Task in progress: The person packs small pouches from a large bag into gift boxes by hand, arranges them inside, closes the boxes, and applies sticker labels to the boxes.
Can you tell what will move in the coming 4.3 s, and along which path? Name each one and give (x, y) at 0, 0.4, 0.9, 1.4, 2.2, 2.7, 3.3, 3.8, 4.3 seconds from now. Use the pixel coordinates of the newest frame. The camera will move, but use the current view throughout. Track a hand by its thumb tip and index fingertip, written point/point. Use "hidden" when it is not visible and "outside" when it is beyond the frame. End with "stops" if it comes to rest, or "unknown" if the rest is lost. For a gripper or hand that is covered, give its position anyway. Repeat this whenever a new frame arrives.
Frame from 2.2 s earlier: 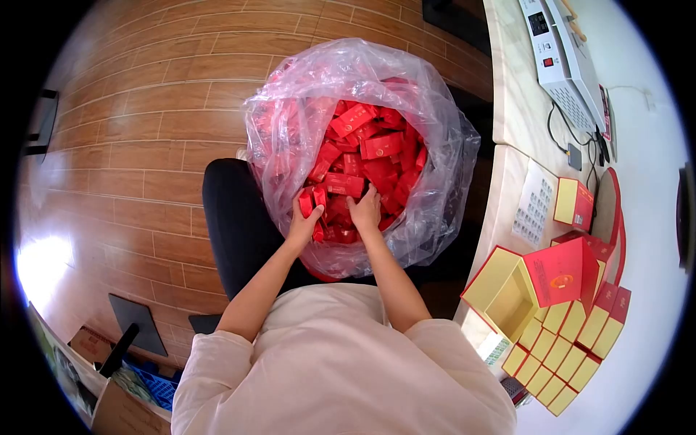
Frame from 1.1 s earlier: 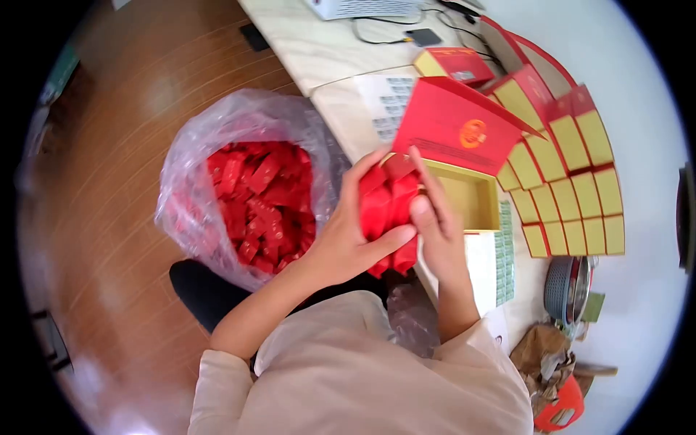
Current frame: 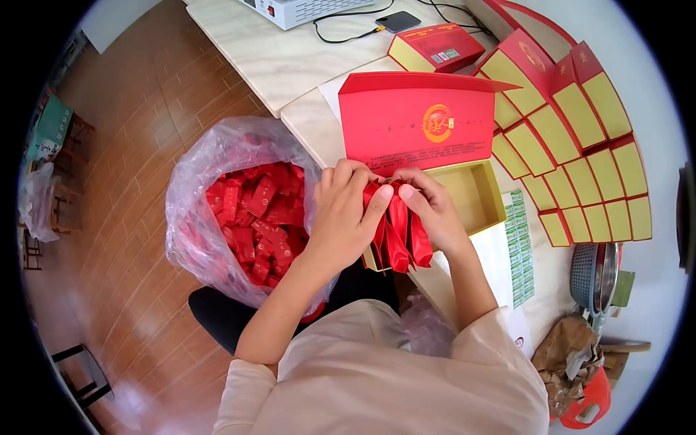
open red and gold gift box: (431, 174) (431, 174) (455, 179) (445, 176) (426, 187) stops
bunch of red pouches: (398, 226) (401, 220) (406, 210) (400, 207) (396, 211) stops
bunch of red pouches: hidden hidden hidden hidden hidden hidden hidden (263, 279) (253, 309)
left hand: (389, 193)/(374, 180) (391, 188)/(387, 168) (409, 191)/(409, 162) (402, 223)/(364, 176) (243, 279)/(243, 271) (207, 317)/(202, 313) (199, 313)/(196, 310) (203, 315)/(202, 312) (233, 287)/(262, 284)
right hand: (397, 189)/(393, 180) (406, 188)/(408, 171) (415, 185)/(423, 172) (413, 186)/(423, 186) (233, 226)/(232, 210) (235, 144)/(248, 134) (248, 188)/(243, 172) (280, 293)/(262, 269) (265, 301)/(239, 296)

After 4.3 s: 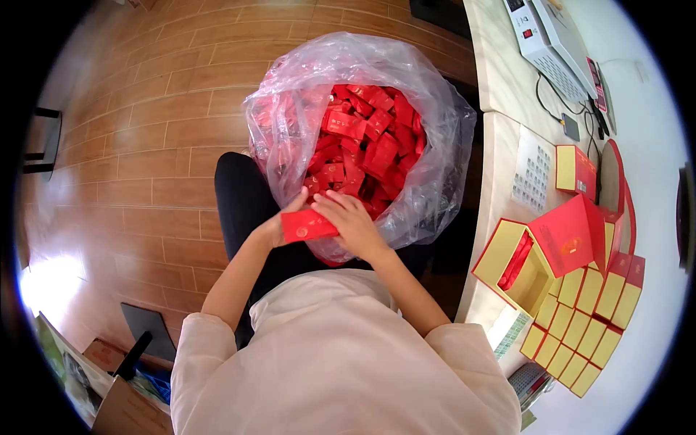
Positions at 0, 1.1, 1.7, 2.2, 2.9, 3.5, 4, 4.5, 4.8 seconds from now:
bunch of red pouches: (309, 225) (315, 215) (306, 214) (308, 209) (316, 211) (323, 214) (334, 259) (530, 300) (561, 290)
left hand: (305, 189)/(329, 207) (311, 203)/(315, 197) (304, 198)/(317, 203) (304, 193)/(305, 191) unknown
right hand: (332, 229)/(316, 205) (336, 210)/(331, 203) (350, 221)/(353, 211) (343, 205)/(339, 197) (345, 200)/(355, 188) (341, 186)/(333, 201) (343, 242)/(337, 225) (536, 288)/(550, 253) (578, 286)/(576, 266)

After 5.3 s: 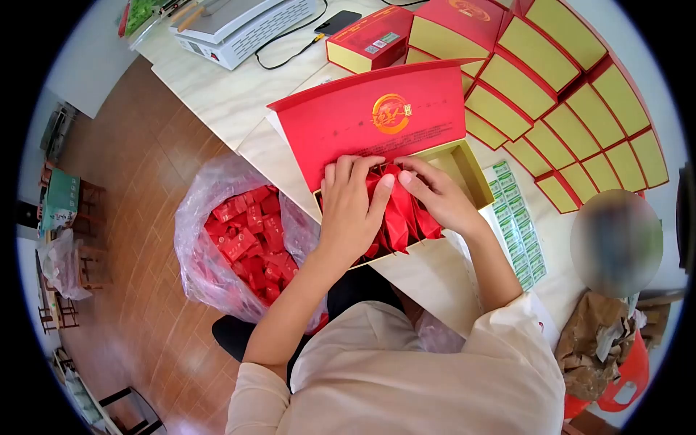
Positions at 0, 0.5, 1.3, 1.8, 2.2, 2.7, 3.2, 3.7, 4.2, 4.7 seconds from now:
bunch of red pouches: (400, 213) (377, 213) (364, 213) stops
bunch of red pouches: hidden hidden hidden hidden (281, 233) (255, 240) (291, 259) (293, 250) (266, 300) (256, 315)
left hand: (392, 181)/(378, 163) (339, 200)/(325, 169) (277, 272)/(260, 253) (253, 334)/(250, 328) (258, 293)/(255, 286) (250, 287)/(255, 284) (278, 234)/(271, 246) (266, 243)/(265, 248) (262, 293)/(258, 289) (257, 308)/(250, 300)
right hand: (399, 177)/(397, 165) (396, 177)/(407, 166) (271, 255)/(279, 220) (265, 244)/(273, 209) (287, 240)/(289, 229) (260, 241)/(265, 253) (292, 252)/(296, 247) (291, 233)/(295, 240) (254, 282)/(263, 282) (240, 254)/(220, 234)

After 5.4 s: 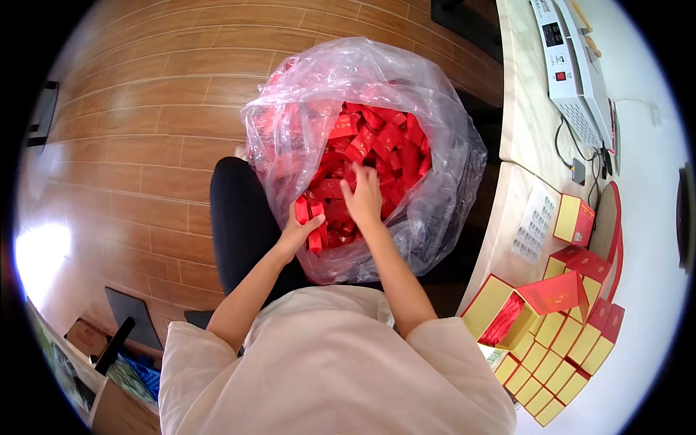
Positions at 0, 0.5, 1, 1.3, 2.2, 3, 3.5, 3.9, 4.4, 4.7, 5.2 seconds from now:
open red and gold gift box: (513, 309) (513, 309) (513, 309) (513, 309) (513, 309) (514, 297) (516, 293) (523, 306) (524, 301) (515, 305) (515, 305)
bunch of red pouches: (310, 223) (311, 219) (396, 265) (463, 319) (501, 325) (495, 323) (505, 321) (500, 306) (520, 316) (518, 321) (518, 321)
left hand: (323, 216)/(307, 197) (322, 215)/(306, 195) (424, 296)/(418, 224) (483, 351)/(518, 294) (535, 333)/(534, 319) (513, 344)/(532, 328) (510, 353)/(535, 332) (494, 347)/(512, 305) (471, 313)/(479, 281) (366, 232)/(360, 208) (304, 205)/(305, 196)
right hand: (342, 182)/(355, 164) (398, 165)/(398, 171) (452, 252)/(436, 259) (516, 348)/(529, 328) (538, 329)/(533, 317) (525, 319)/(520, 321) (531, 321)/(521, 318) (525, 314)/(522, 314) (527, 321)/(548, 317) (435, 242)/(456, 218) (348, 197)/(371, 175)

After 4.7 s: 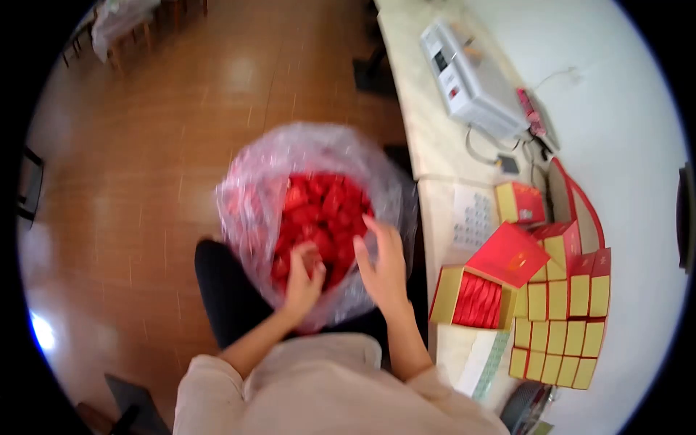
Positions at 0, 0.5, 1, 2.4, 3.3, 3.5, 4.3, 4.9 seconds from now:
bunch of red pouches: hidden hidden (273, 270) (275, 269) (274, 270) (276, 270) (279, 268) (291, 283)
left hand: (321, 265)/(312, 247) (273, 264)/(273, 257) (279, 261)/(272, 262) (276, 252)/(275, 254) (279, 254)/(272, 255) (280, 258)/(266, 257) (285, 256)/(272, 253) (300, 280)/(283, 258)
right hand: (360, 241)/(368, 220) (312, 256)/(326, 233) (278, 288)/(273, 275) (291, 238)/(289, 226) (298, 251)/(299, 250) (293, 270)/(293, 267) (307, 230)/(309, 227) (302, 257)/(300, 257)

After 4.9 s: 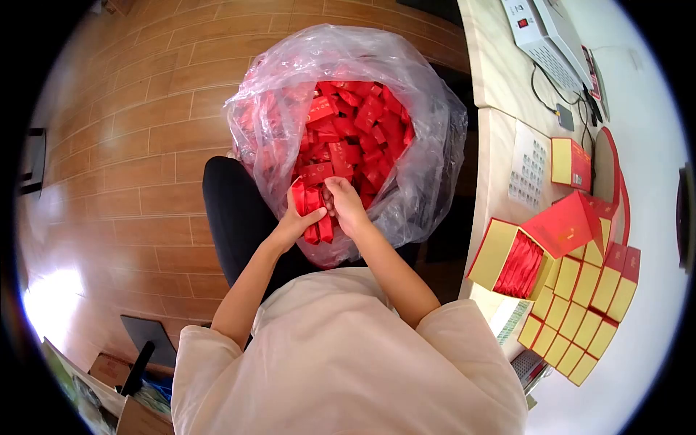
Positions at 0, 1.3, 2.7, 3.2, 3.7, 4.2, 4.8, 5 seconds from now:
open red and gold gift box: (524, 251) (524, 251) (514, 240) (533, 250) (522, 255) stops
bunch of red pouches: (313, 211) (552, 287) (517, 288) (537, 278) stops
bunch of red pouches: hidden hidden hidden hidden hidden hidden (333, 197) (316, 198)
left hand: (325, 210)/(305, 181) (566, 288)/(571, 256) (549, 270)/(553, 264) (420, 212)/(427, 207) (315, 211)/(319, 208) (315, 202)/(319, 200) (330, 191)/(306, 185) (324, 187)/(310, 185)
right hand: (328, 181)/(325, 181) (575, 284)/(569, 270) (543, 267)/(545, 266) (555, 291)/(562, 282) (342, 193)/(365, 182) (335, 189)/(361, 168) (341, 204)/(347, 203) (321, 226)/(325, 210)

